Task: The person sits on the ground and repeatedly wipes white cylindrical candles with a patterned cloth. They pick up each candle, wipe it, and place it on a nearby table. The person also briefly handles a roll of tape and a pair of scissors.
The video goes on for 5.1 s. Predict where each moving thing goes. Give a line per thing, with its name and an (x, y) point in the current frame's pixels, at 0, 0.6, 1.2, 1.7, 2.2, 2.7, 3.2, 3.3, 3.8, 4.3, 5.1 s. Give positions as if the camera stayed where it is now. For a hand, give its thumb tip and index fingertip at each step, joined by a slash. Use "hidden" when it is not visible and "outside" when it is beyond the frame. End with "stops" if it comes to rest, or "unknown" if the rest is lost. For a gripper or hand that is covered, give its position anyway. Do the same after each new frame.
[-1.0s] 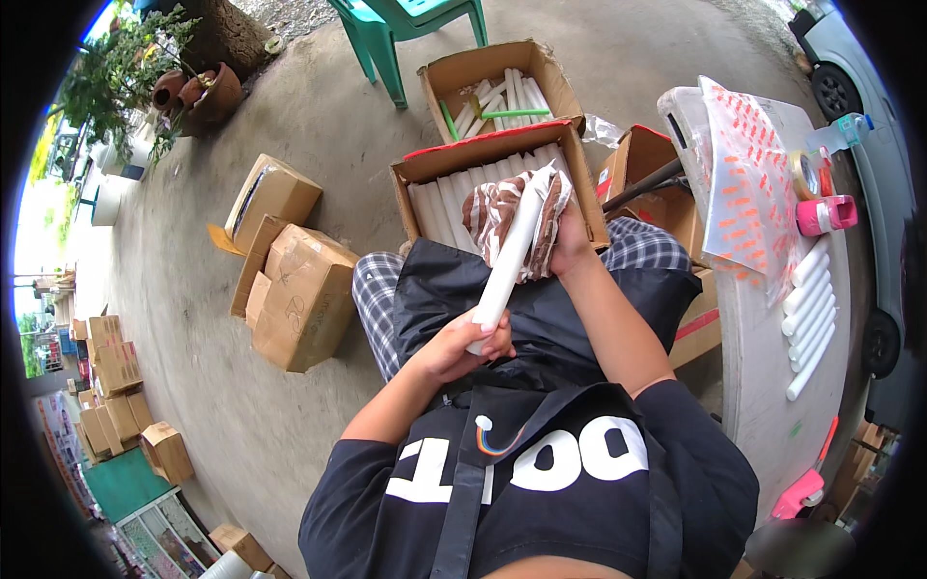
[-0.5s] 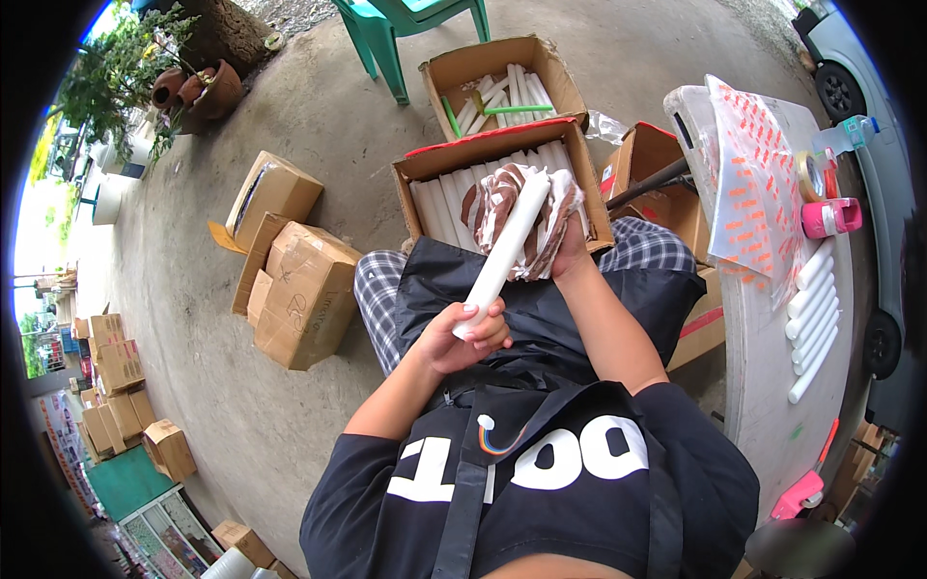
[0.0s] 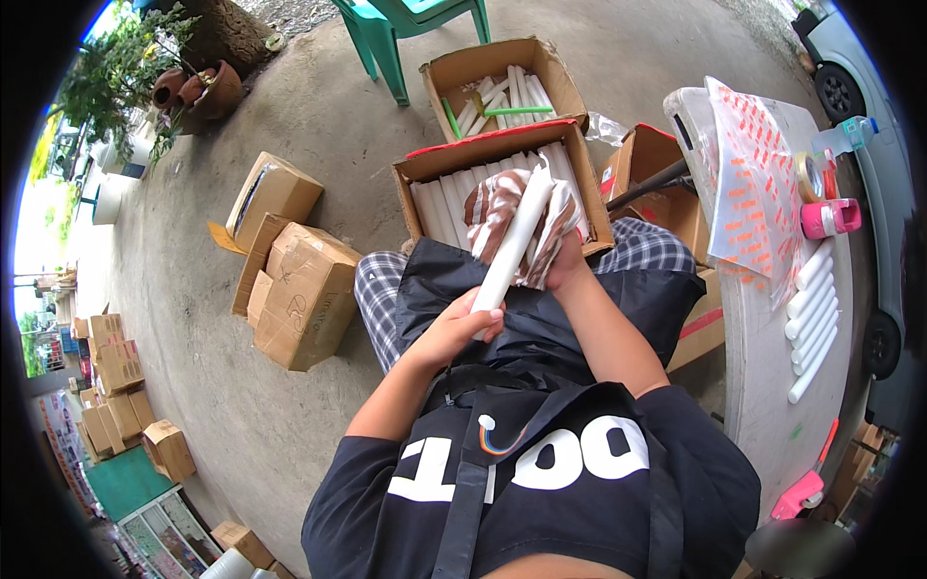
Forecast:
white cylindrical candle: (514, 243) (468, 214) (530, 245) (521, 252) (526, 241) hidden hidden hidden hidden hidden (476, 202)
brown and white patterned cloth: (519, 226) (504, 261) (530, 214) (521, 218) (543, 222) (539, 235) (569, 216) (559, 247) (567, 205) (567, 212) (503, 234)
left hand: (499, 311)/(502, 306) (450, 232)/(425, 190) (481, 263)/(503, 298) (488, 268)/(503, 300) (468, 262)/(461, 280) (460, 214)/(487, 217) (554, 286)/(549, 268) (547, 311)/(560, 288) (552, 267)/(548, 258) (550, 266)/(542, 253) (459, 208)/(444, 173)
right hand: (554, 191)/(512, 188) (491, 267)/(487, 261) (594, 173)/(560, 172) (548, 181)/(530, 183) (591, 184)/(586, 179) (533, 228)/(534, 197) (583, 176)/(581, 196) (594, 183)/(583, 198) (587, 169)/(588, 168) (586, 180)/(587, 165) (515, 225)/(519, 227)

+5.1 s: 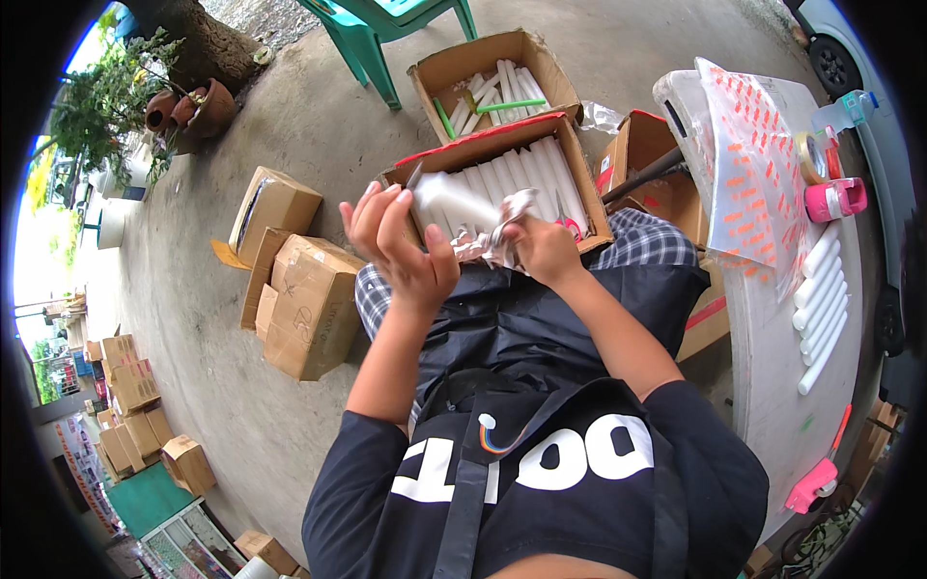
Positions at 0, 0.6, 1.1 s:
white cylindrical candle: (466, 207) (475, 273) (486, 250)
brown and white patterned cloth: (495, 237) (478, 242) (509, 204)
left hand: (442, 219)/(422, 186) (463, 261)/(470, 284) (471, 292)/(485, 296)
right hand: (506, 228)/(512, 229) (492, 204)/(496, 219) (528, 150)/(521, 168)

